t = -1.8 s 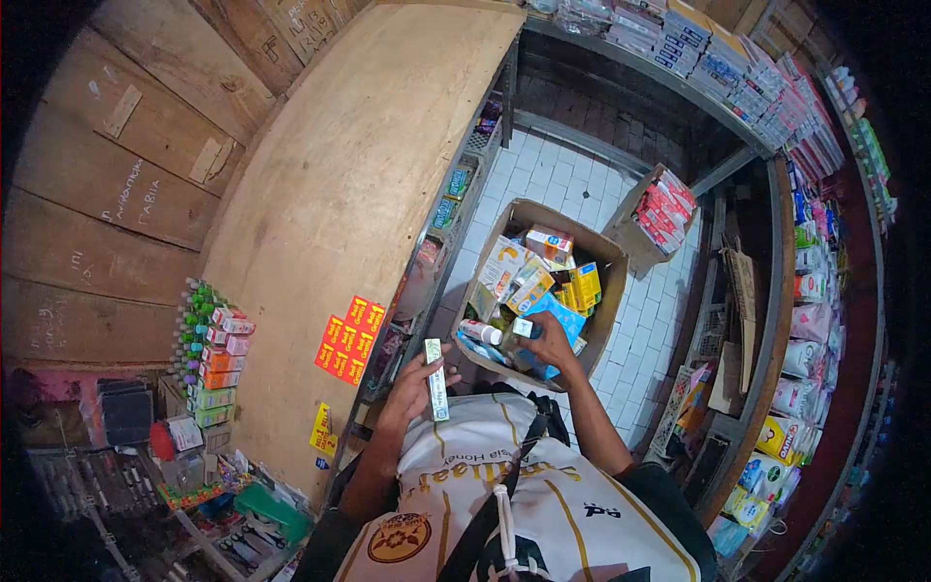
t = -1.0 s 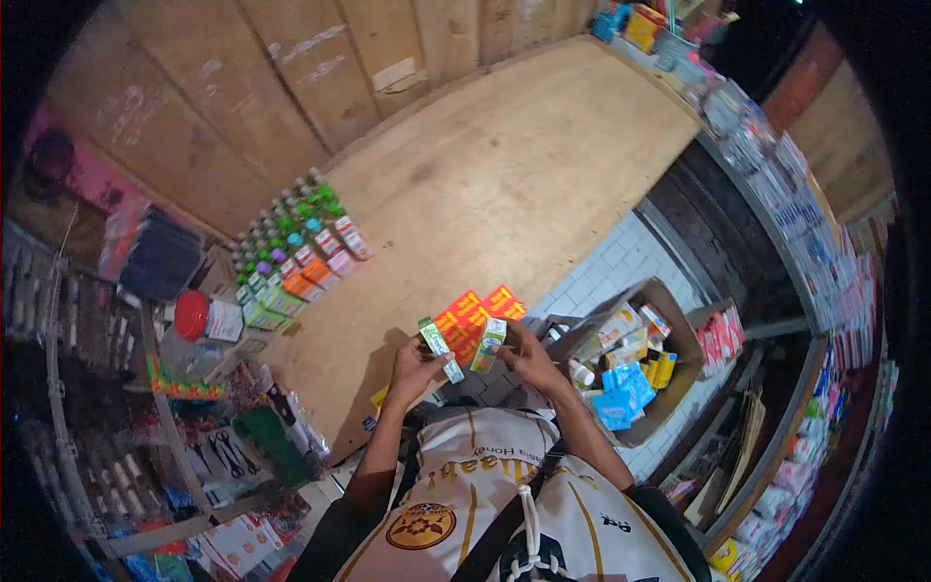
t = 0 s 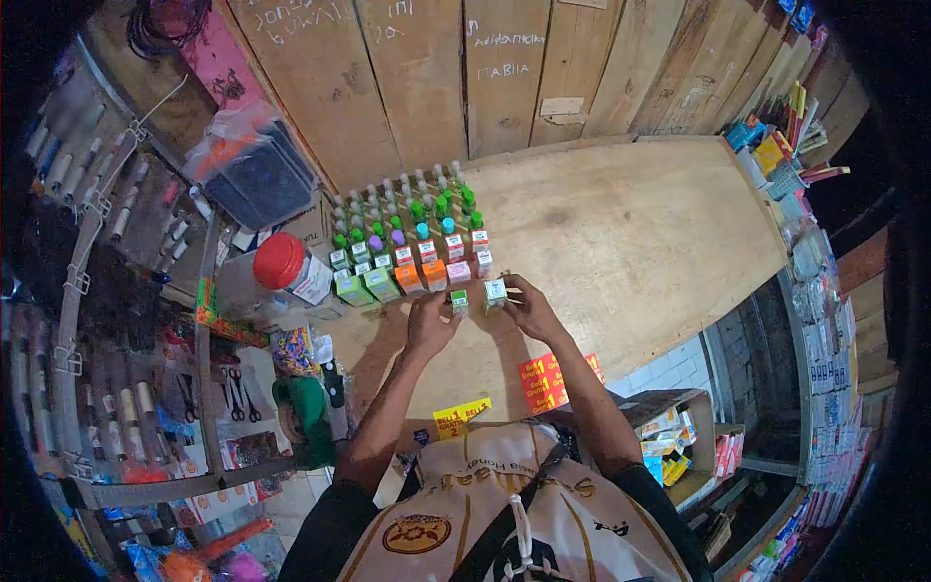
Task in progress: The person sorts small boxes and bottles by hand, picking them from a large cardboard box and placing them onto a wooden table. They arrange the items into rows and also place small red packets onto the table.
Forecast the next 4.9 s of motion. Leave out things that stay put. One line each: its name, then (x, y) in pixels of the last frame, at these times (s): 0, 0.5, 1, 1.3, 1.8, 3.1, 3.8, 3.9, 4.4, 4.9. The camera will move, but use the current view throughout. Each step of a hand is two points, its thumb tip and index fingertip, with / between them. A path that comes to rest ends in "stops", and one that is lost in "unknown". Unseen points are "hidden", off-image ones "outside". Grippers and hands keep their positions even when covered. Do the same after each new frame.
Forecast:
left hand: (462, 316)/(456, 298) (459, 320)/(452, 305) (461, 310)/(454, 300) (459, 310)/(452, 304) (462, 307)/(450, 306) (455, 325)/(435, 299) (578, 403)/(583, 379) (594, 418)/(602, 397) (622, 465)/(631, 455) (630, 466)/(636, 456)
right hand: (502, 305)/(499, 280) (498, 312)/(495, 290) (498, 303)/(497, 282) (496, 301)/(497, 282) (492, 301)/(497, 277) (509, 306)/(511, 288) (598, 419)/(600, 413) (614, 432)/(615, 429) (644, 471)/(652, 469) (640, 456)/(681, 447)

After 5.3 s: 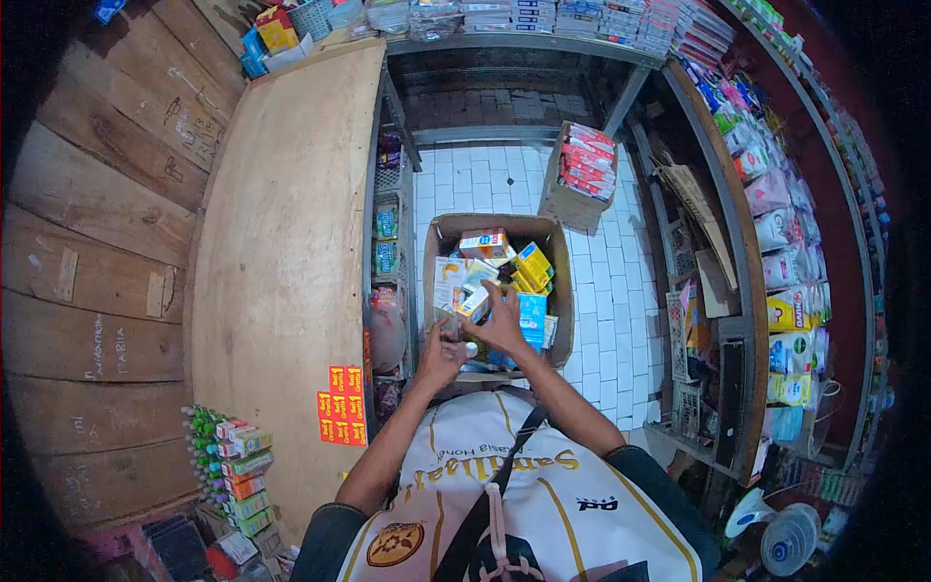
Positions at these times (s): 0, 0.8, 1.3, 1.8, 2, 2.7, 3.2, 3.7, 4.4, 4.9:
yellow and white box with blue logo: (474, 303) (432, 342) (414, 349) (420, 348) (424, 349) (424, 349) (398, 376) (317, 456) (264, 494) (262, 485)
strip of blue sachets: (528, 322) (514, 326) (488, 327) (482, 325) (492, 319) (517, 287) (505, 292) stops
left hand: (468, 353)/(452, 323) (438, 345)/(431, 338) (420, 351)/(413, 345) (426, 349)/(421, 344) (430, 350)/(423, 345) (428, 350)/(420, 346) (404, 381)/(394, 371) (325, 459)/(307, 453) (277, 497)/(267, 495) (284, 494)/(278, 492)
right hand: (463, 327)/(487, 283) (515, 322)/(545, 295) (504, 343)/(514, 300) (477, 328)/(496, 299) (488, 317)/(506, 290) (514, 274)/(529, 245) (439, 341)/(434, 326) (332, 450)/(315, 442) (283, 495)/(268, 482) (294, 491)/(274, 475)

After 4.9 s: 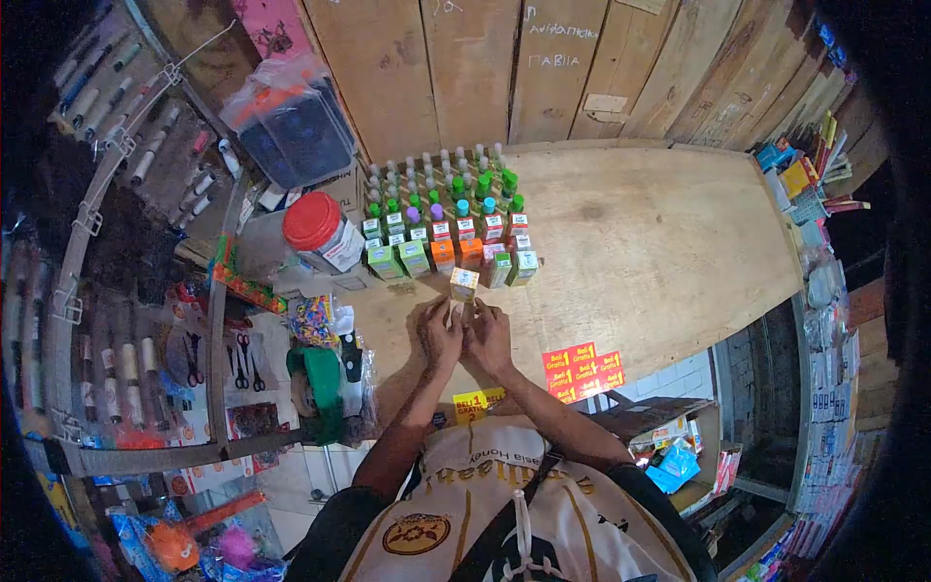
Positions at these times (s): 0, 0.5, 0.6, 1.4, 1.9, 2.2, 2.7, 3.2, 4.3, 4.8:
white bottle with pink label: (626, 454) (626, 454) (626, 454) (626, 454) (626, 454) (626, 454) (626, 454) (626, 454) (645, 466) (670, 436)
left hand: (455, 312)/(449, 300) (456, 306)/(452, 296) (457, 305)/(453, 294) (459, 309)/(457, 293) (458, 309)/(455, 292) (458, 308)/(455, 294) (493, 346)/(496, 333) (603, 418)/(617, 410) (626, 469)/(645, 452) (667, 440)/(667, 432)
right hand: (470, 329)/(481, 299) (470, 326)/(484, 288) (469, 323)/(483, 287) (470, 319)/(488, 284) (471, 319)/(488, 285) (471, 322)/(488, 287) (526, 354)/(522, 347) (622, 439)/(622, 433) (652, 469)/(647, 468) (669, 452)/(669, 439)

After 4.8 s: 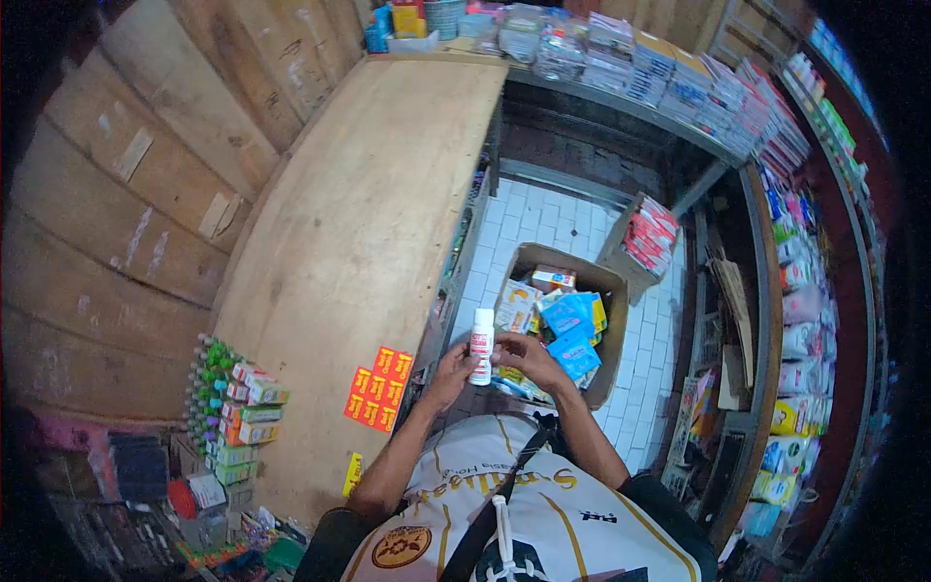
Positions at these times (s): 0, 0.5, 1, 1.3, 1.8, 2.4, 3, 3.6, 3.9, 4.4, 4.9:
white bottle with pink label: (482, 346) (373, 384) (289, 458) (266, 474) (249, 462) (249, 450) stops
left hand: (478, 355)/(481, 342) (368, 400)/(374, 389) (304, 465)/(299, 458) (285, 477)/(274, 475) (263, 462)/(253, 461) (271, 453)/(263, 454) (289, 470)/(270, 469) (400, 430)/(393, 411) (466, 407)/(464, 389) (520, 380)/(514, 366) (524, 376)/(514, 364)
right hand: (494, 359)/(490, 344) (374, 407)/(373, 375) (307, 466)/(295, 447) (297, 486)/(280, 467) (288, 482)/(262, 451) (287, 473)/(259, 445) (300, 472)/(275, 452) (423, 409)/(420, 399) (507, 390)/(505, 382) (572, 346)/(573, 340) (571, 321)/(597, 301)

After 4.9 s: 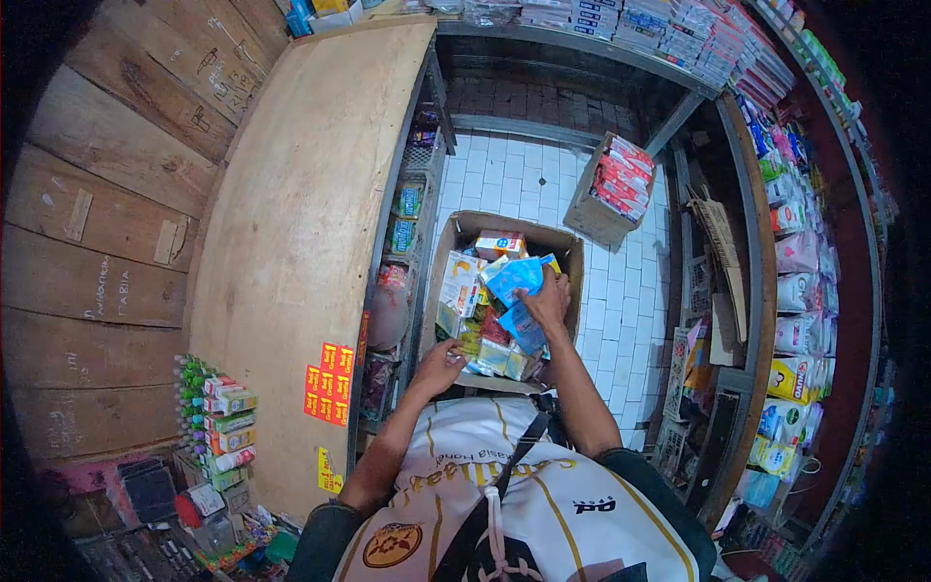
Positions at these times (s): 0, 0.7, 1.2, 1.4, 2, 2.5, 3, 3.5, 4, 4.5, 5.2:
strip of blue sachets: (519, 297) (478, 329) (489, 344) stops
orange and white box: (500, 246) (500, 246) (494, 243) (490, 246) (480, 304) (392, 383) (292, 456) (268, 494) (242, 479) stops
left hand: (468, 359)/(459, 345) (460, 349)/(454, 336) (457, 348)/(455, 337) (457, 350)/(456, 339) (448, 344)/(439, 326) (395, 397)/(386, 370) (292, 465)/(290, 452) (278, 500)/(265, 496) (252, 484)/(243, 486) (252, 480)/(250, 481) (266, 484)/(258, 487)
right hand: (519, 291)/(548, 265) (476, 339)/(487, 309) (498, 234)/(525, 241) (499, 239)/(527, 245) (496, 308)/(504, 285) (388, 385)/(382, 341) (297, 470)/(283, 447) (286, 498)/(261, 479) (271, 491)/(242, 473) (266, 499)/(236, 473) (264, 501)/(251, 472)

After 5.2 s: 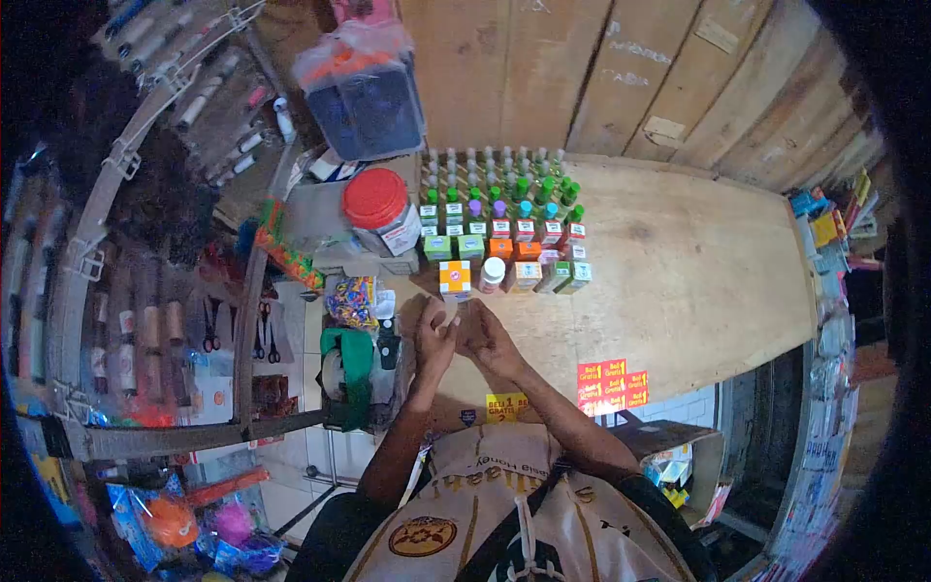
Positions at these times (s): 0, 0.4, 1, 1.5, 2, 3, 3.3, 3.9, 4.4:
yellow box with red top: (667, 501) (667, 501) (667, 501) (667, 501) (667, 499) (683, 502) (690, 499) (665, 452) (567, 401)
yellow box with red top: (676, 503) (676, 503) (676, 503) (676, 503) (673, 502) (687, 504) (694, 493) (682, 483) (622, 422)
left hand: (455, 318)/(442, 304) (514, 376)/(514, 359) (632, 455)/(637, 445) (667, 501)/(672, 493) (682, 500)/(689, 489) (683, 493)/(683, 482) (683, 476)/(682, 471) (664, 436)/(663, 442) (567, 408)/(564, 389)
right hand: (469, 349)/(476, 301) (526, 382)/(524, 362) (638, 465)/(638, 454) (667, 519)/(663, 519) (655, 500)/(648, 496) (681, 513)/(681, 516) (684, 518)/(695, 514) (679, 485)/(690, 462) (624, 419)/(629, 403)

